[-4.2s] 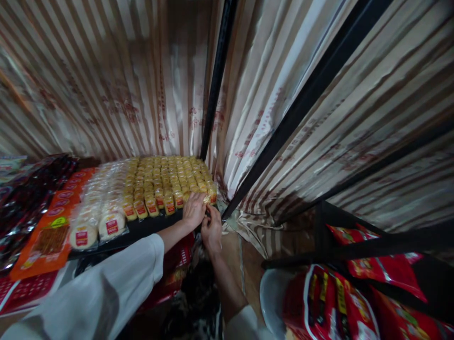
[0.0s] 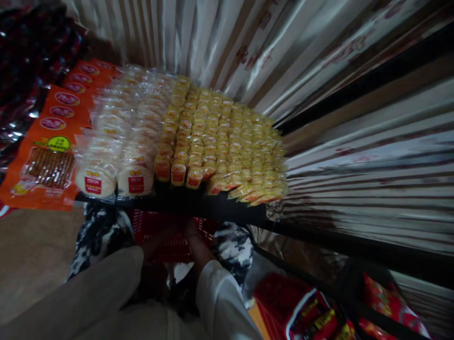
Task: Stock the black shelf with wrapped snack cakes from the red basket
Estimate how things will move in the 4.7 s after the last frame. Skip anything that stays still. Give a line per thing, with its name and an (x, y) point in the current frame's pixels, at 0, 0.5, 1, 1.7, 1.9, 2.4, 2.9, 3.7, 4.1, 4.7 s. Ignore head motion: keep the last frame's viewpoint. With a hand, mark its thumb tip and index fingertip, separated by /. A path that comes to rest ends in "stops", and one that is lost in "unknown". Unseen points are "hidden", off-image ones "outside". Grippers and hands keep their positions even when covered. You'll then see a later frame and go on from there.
yellow wrapped snack cake: hidden hidden (178, 232) (184, 235) (186, 231) (185, 214) (195, 196) (205, 185) (205, 183) (208, 182)

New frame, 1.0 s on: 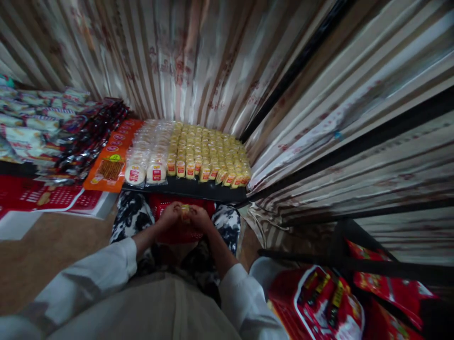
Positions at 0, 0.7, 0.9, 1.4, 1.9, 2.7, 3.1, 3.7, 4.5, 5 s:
yellow wrapped snack cake: (185, 212) (189, 207) (190, 203) (188, 191) (193, 180) (199, 173) stops
left hand: (181, 210)/(183, 208) (187, 203)/(186, 199) (190, 204)/(188, 200) (186, 193)/(187, 186) (190, 182)/(190, 176) (196, 177)/(195, 170) (194, 176)/(195, 169) (196, 176)/(197, 168) (195, 174)/(194, 170) (193, 176)/(194, 170)
right hand: (187, 213)/(184, 210) (190, 209)/(189, 206) (191, 207)/(189, 204) (196, 193)/(195, 188) (206, 182)/(203, 173) (200, 179)/(204, 174) (199, 177)/(203, 174) (201, 177)/(205, 175) (200, 176)/(203, 179) (199, 176)/(204, 179)

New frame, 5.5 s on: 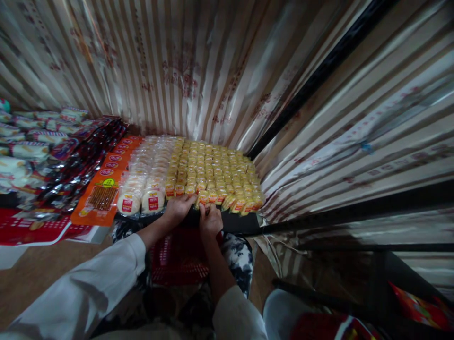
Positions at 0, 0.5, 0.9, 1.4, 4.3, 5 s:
yellow wrapped snack cake: hidden hidden hidden hidden (180, 246) (199, 242)
left hand: (192, 204)/(195, 196) (192, 204)/(194, 200) (192, 206)/(196, 199) (192, 210)/(198, 201) (177, 245)/(176, 245) (194, 249)/(194, 243)
right hand: (202, 204)/(205, 209) (202, 203)/(204, 209) (202, 204)/(201, 207) (211, 205)/(211, 200) (186, 242)/(184, 236) (203, 246)/(204, 237)

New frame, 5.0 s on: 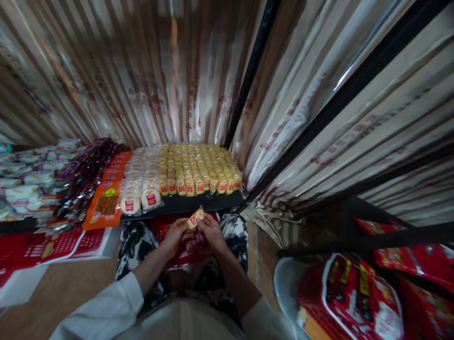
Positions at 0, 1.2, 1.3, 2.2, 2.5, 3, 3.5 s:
yellow wrapped snack cake: (195, 218) (207, 190) (207, 188) (209, 185) stops
left hand: (192, 224)/(191, 220) (205, 196)/(205, 191) (205, 196)/(204, 191) (207, 191)/(205, 193) (210, 193)/(208, 196) (210, 195)/(211, 188) (210, 197)/(210, 187)
right hand: (198, 219)/(199, 214) (210, 196)/(210, 186) (210, 195)/(210, 187) (215, 191)/(214, 189) (215, 192)/(215, 189) (215, 192)/(215, 185) (213, 194)/(213, 183)

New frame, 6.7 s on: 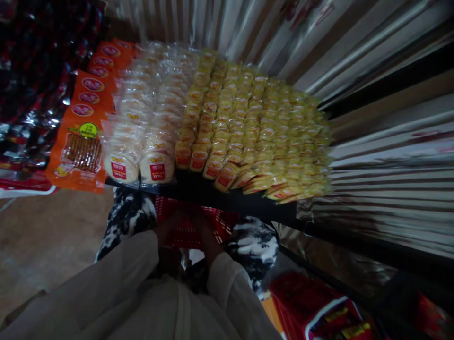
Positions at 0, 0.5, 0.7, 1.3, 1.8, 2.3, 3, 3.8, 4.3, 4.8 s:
yellow wrapped snack cake: hidden hidden hidden (216, 239) (238, 234) (274, 215) (286, 200) (285, 198) (281, 194) (274, 190)

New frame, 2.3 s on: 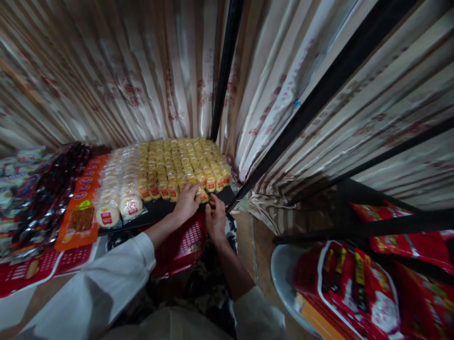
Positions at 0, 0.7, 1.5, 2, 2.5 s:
yellow wrapped snack cake: (202, 195) (205, 185) stops
left hand: (197, 196)/(202, 185) (204, 189)/(206, 180) (205, 186)/(205, 178) (206, 190)/(208, 186) (204, 203)/(208, 196)
right hand: (210, 206)/(212, 195) (206, 198)/(204, 192) (212, 195)/(208, 185) stops

